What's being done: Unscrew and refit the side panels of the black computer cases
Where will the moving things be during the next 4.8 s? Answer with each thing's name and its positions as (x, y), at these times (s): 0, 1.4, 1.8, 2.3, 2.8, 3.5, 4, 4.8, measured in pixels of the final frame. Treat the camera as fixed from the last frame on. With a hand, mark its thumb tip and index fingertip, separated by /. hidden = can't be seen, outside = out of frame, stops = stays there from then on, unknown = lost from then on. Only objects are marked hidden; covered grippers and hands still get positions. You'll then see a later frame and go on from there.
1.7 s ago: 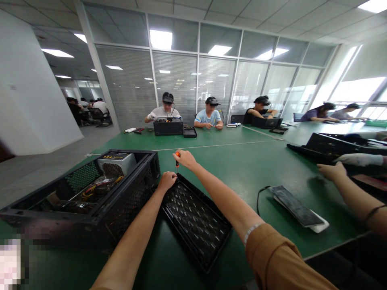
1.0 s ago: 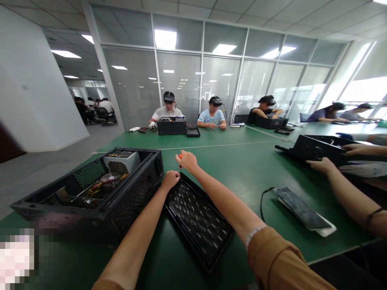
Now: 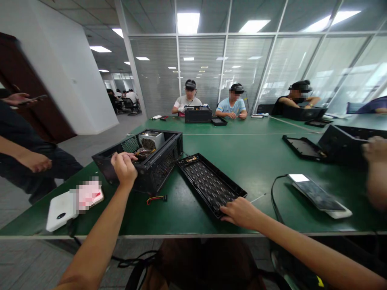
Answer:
orange-handled screwdriver: (245, 208) (212, 145) (212, 146) (216, 169) (213, 178) stops
black computer case with grey power supply: (143, 159) hidden (178, 117) (194, 110) stops
perforated black panel: (210, 183) (204, 131) (209, 121) stops
right hand: (224, 219)/(225, 213) (201, 144)/(204, 143) (203, 144)/(203, 144) (203, 166)/(204, 168) (198, 177)/(200, 177) stops

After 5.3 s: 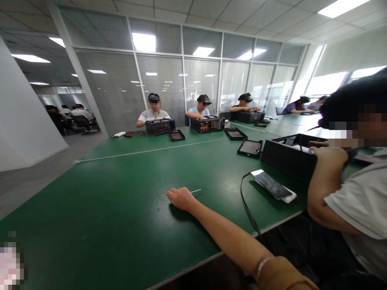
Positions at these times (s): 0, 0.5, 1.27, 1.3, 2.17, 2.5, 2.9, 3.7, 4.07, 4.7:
orange-handled screwdriver: (187, 193) (187, 195) (187, 195) (187, 194) (185, 190) (186, 189) (186, 192) hidden hidden (249, 197)
black computer case with blue fan: (291, 156) (291, 156) (291, 156) (291, 156) (291, 156) (291, 156) (291, 156) (199, 162) (199, 159) (175, 173)
right hand: (170, 198)/(170, 197) (169, 199)/(170, 198) (169, 198)/(170, 196) (169, 197)/(170, 196) (169, 191)/(167, 189) (170, 193)/(171, 193) (169, 196)/(171, 194) (199, 275)/(190, 274) unknown

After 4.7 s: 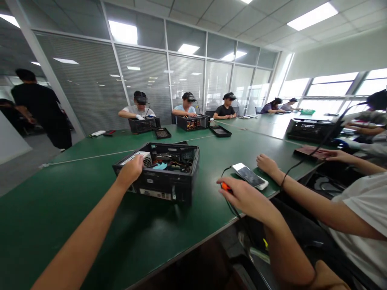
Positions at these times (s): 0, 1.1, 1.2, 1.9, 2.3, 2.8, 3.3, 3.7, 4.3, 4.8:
orange-handled screwdriver: (226, 187) (197, 166) (192, 178) (177, 196) (185, 188) (177, 162) (164, 155) (158, 156) (153, 157) (150, 156)
black computer case with blue fan: (160, 171) (95, 189) (92, 189) (81, 187) stops
solid black panel: (180, 144) (175, 161) (178, 169) (153, 210) (148, 211) (144, 213) (146, 212) stops
left hand: (143, 160)/(144, 161) (34, 201)/(38, 198) (21, 193)/(27, 194) (135, 187)/(140, 184) (151, 175)/(153, 174) (157, 172)/(158, 172) (156, 173)/(157, 173) stops
right hand: (221, 191)/(216, 184) (184, 170)/(184, 171) (179, 184)/(179, 185) (157, 200)/(157, 196) (175, 197)/(174, 195) (176, 167)/(174, 166) (162, 150)/(162, 149) (157, 153)/(157, 152) (151, 155)/(150, 154) (147, 155)/(148, 155)

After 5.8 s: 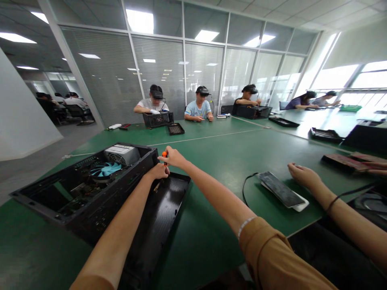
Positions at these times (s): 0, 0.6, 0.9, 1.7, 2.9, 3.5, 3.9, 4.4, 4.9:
orange-handled screwdriver: (165, 158) (164, 158) (165, 158) (185, 168) (175, 186) (170, 157) (168, 155) (179, 167) (184, 200)
black computer case with blue fan: (91, 187) (91, 187) (91, 187) (91, 187) (117, 160) (136, 136) (139, 136) (124, 141) (124, 141)
solid black panel: (155, 224) (154, 224) (154, 223) (156, 234) (153, 179) (156, 150) (157, 148) (151, 151) (151, 151)
left hand: (166, 176)/(169, 176) (166, 176)/(169, 175) (166, 176)/(169, 176) (169, 171)/(172, 172) (97, 158)/(95, 154) (119, 139)/(117, 137) (129, 144)/(129, 142) (142, 164)/(143, 164) (162, 205)/(165, 204)
right hand: (160, 159)/(165, 155) (159, 160)/(165, 159) (159, 160)/(163, 156) (179, 172)/(181, 170) (161, 193)/(164, 184) (158, 159)/(161, 156) (156, 156)/(160, 154) (168, 167)/(170, 167) (172, 204)/(174, 201)

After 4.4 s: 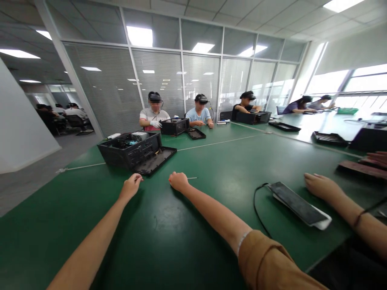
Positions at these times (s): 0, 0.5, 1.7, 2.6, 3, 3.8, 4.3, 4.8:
orange-handled screwdriver: (183, 180) (190, 222) stops
left hand: (141, 178)/(142, 178) (166, 230)/(169, 229) (169, 233)/(173, 230) stops
right hand: (171, 180)/(172, 180) (177, 228)/(179, 223) (176, 229)/(178, 225) stops

